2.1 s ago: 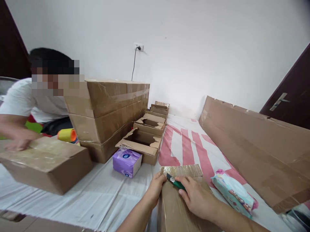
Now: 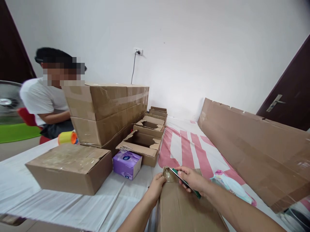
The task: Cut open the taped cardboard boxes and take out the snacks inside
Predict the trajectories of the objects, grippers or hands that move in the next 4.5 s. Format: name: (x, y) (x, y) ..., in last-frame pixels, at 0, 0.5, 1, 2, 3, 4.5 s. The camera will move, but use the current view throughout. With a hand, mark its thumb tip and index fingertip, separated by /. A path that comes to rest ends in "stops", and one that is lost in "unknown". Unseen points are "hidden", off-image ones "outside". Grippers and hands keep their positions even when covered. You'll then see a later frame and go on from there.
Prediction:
green utility knife: (186, 184) (192, 173) (180, 179) (173, 175) (163, 166) outside
small taped cardboard box: (186, 205) (186, 202) (187, 205) (186, 204) (188, 204) (178, 194)
left hand: (169, 180)/(170, 180) (169, 181)/(172, 179) (169, 175)/(171, 171) (169, 176)/(173, 172) (171, 177)/(171, 179) (166, 172)/(165, 170)
right hand: (177, 172)/(173, 171) (185, 160)/(182, 158) (182, 185)/(176, 173) (179, 182)/(171, 171) (167, 170)/(162, 164) outside

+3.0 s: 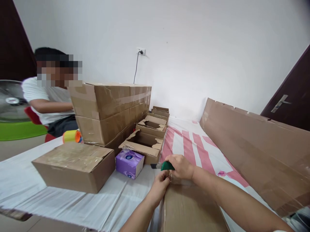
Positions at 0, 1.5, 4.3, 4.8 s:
green utility knife: (166, 166) outside hidden (235, 227)
small taped cardboard box: (190, 205) (182, 195) (136, 174) (141, 158)
left hand: (174, 177)/(173, 179) (169, 172)/(167, 170) (137, 185)/(136, 186) (142, 174)/(139, 171)
right hand: (170, 170)/(165, 164) outside (153, 199)/(160, 176) (158, 200)/(155, 183)

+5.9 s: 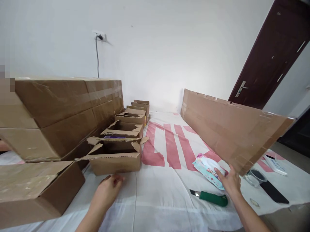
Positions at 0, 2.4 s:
right hand: (215, 167)/(227, 164) (155, 198)/(152, 180)

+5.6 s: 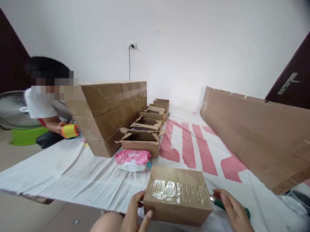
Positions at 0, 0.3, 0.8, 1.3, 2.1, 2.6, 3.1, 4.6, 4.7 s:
green utility knife: (223, 205) (223, 204) (191, 175) (165, 180) (178, 180) hidden hidden hidden hidden
small taped cardboard box: hidden (178, 194) (179, 195) (177, 197) (186, 196) stops
right hand: (219, 195)/(213, 192) (225, 207)/(219, 195) (199, 176)/(187, 166) (181, 184)/(161, 175) (192, 180)/(175, 175) (208, 188)/(191, 182) unknown

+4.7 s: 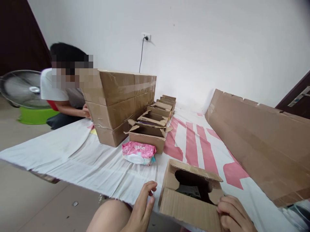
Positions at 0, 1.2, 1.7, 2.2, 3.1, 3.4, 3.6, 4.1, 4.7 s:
small taped cardboard box: (192, 195) hidden (200, 204) (190, 206) (190, 203) (188, 193) (188, 183) (187, 179) (187, 179)
right hand: (219, 220)/(220, 227) (231, 218)/(215, 197) (224, 223)/(214, 206) outside/(208, 204) (213, 207)/(215, 182) (210, 193)/(212, 174) (212, 180)/(215, 164) (183, 159)/(179, 159) (180, 157)/(173, 154)

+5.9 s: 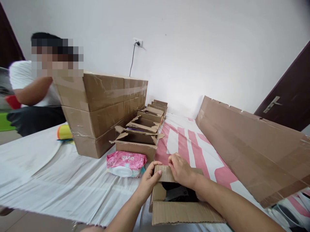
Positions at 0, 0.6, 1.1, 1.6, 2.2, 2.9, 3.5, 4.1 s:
green utility knife: (234, 223) (234, 223) (234, 223) (221, 210) (193, 172) (185, 177) (200, 189) (201, 191)
small taped cardboard box: (180, 195) (178, 188) (179, 187) (180, 188) (179, 191) (179, 193) stops
right hand: (172, 165)/(169, 166) (180, 177)/(178, 175) (191, 163)/(189, 160) (217, 209)/(211, 198) (196, 173)/(185, 167) (187, 173)/(178, 171) (185, 174)/(180, 172) (183, 172)/(184, 175)

